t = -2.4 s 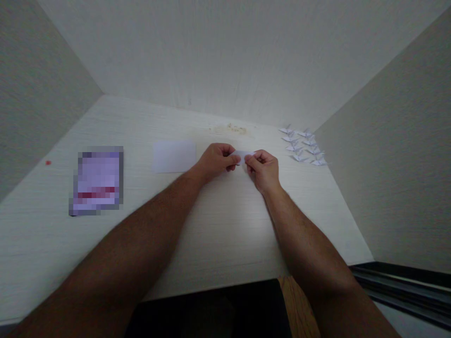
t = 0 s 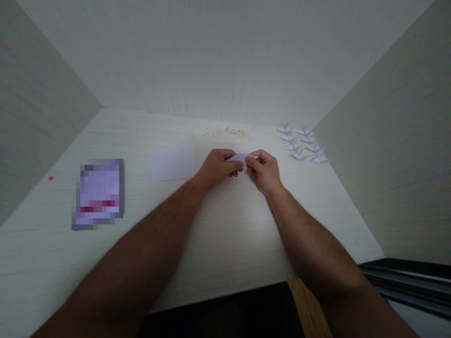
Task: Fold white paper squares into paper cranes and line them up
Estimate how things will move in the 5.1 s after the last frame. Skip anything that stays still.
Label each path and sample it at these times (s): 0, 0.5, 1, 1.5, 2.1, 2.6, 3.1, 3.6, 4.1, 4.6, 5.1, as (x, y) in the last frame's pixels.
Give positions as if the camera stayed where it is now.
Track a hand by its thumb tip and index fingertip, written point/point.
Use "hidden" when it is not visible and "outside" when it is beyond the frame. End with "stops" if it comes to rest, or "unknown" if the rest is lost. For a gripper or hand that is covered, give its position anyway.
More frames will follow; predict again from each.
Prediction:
left hand: (243, 166)/(240, 168) (244, 156)/(240, 165) (242, 161)/(241, 159) (240, 159)/(236, 146) (242, 164)/(242, 153) (238, 163)/(239, 158) (239, 161)/(236, 158) (241, 158)/(235, 158) (240, 160)/(234, 151) (241, 162)/(235, 162) (241, 160)/(238, 162)
right hand: (245, 157)/(248, 160) (247, 154)/(250, 158) (245, 158)/(254, 150) (244, 158)/(253, 147) (243, 160)/(249, 153) (241, 162)/(244, 158) stops

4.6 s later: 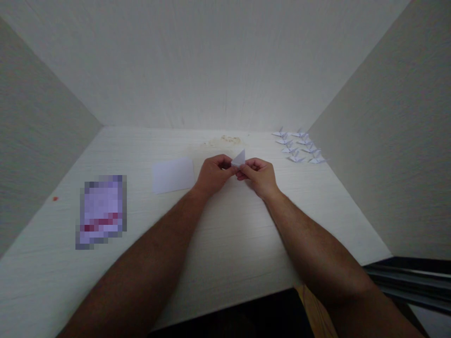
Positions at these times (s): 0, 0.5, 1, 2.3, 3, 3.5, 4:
right hand: (237, 164)/(241, 168) (238, 165)/(243, 168) (238, 166)/(243, 170) (235, 167)/(241, 171) (237, 168)/(242, 172) (240, 165)/(247, 162) (242, 160)/(248, 161)

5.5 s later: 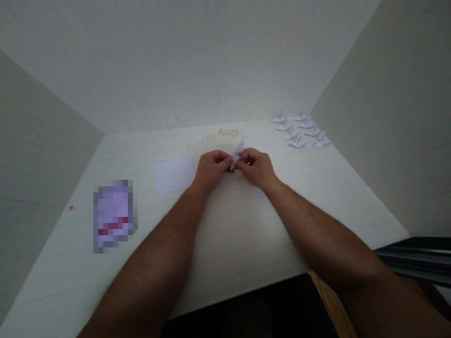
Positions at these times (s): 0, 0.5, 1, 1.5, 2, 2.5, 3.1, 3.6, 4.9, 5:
right hand: (236, 163)/(240, 164) (237, 160)/(241, 163) (238, 160)/(240, 163) (237, 160)/(240, 163) (240, 161)/(242, 162) (239, 159)/(241, 161) (243, 160)/(244, 161) (246, 152)/(247, 155) stops

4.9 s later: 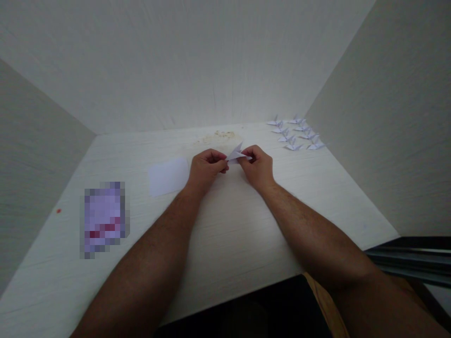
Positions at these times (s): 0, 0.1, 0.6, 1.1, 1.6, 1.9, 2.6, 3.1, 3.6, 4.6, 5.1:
partly folded white paper crane: (237, 154) (237, 154) (239, 157) (232, 160) (231, 159) (231, 160) (232, 160) (233, 158) (231, 161) stops
left hand: (228, 162)/(224, 160) (229, 163)/(225, 159) (234, 161)/(228, 152) (236, 160)/(231, 155) (229, 157)/(229, 153) (231, 163)/(231, 153) (226, 161)/(229, 152) (227, 161)/(226, 155) (237, 164)/(232, 154) (237, 166)/(233, 159) (238, 166)/(234, 158)
right hand: (240, 157)/(242, 156) (242, 157)/(243, 157) (241, 157)/(241, 158) (236, 157)/(238, 156) (234, 168)/(231, 163) (233, 166)/(230, 166) (236, 160)/(240, 162) (235, 161)/(239, 152) (234, 161)/(236, 159) (239, 160)/(233, 154) (240, 159)/(236, 156)

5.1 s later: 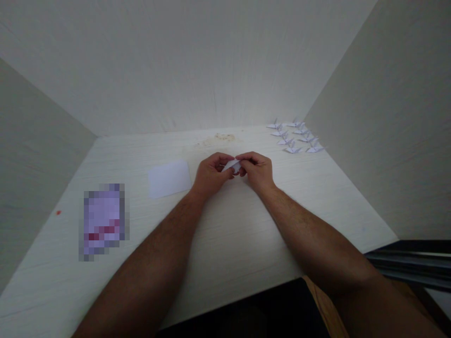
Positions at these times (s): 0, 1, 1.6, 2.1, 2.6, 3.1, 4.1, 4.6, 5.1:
left hand: (238, 169)/(234, 161) (229, 168)/(232, 156) (232, 161)/(231, 158) stops
right hand: (241, 162)/(236, 159) (236, 161)/(235, 158) (236, 163)/(237, 160) (234, 161)/(237, 162) (231, 163)/(236, 166) (232, 163)/(236, 166) (230, 163)/(236, 166) (230, 163)/(236, 165) (228, 166)/(236, 169)

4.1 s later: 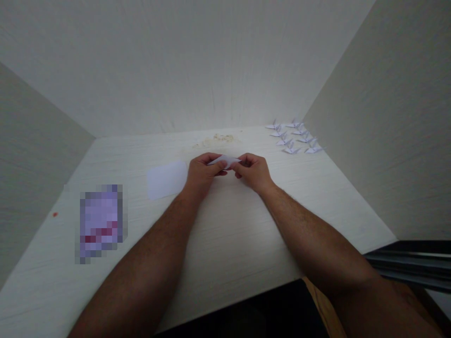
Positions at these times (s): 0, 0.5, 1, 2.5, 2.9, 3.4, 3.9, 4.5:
left hand: (229, 162)/(224, 160) (229, 162)/(225, 161) (231, 163)/(226, 166) (233, 168)/(227, 173) (230, 166)/(224, 171) (232, 165)/(230, 159) (230, 163)/(229, 161) (235, 164)/(227, 164)
right hand: (228, 164)/(235, 166) (229, 164)/(234, 166) (226, 167)/(235, 169) (236, 161)/(240, 164) (237, 161)/(239, 153) (235, 163)/(236, 161) (235, 164)/(237, 162) (228, 164)/(233, 165)

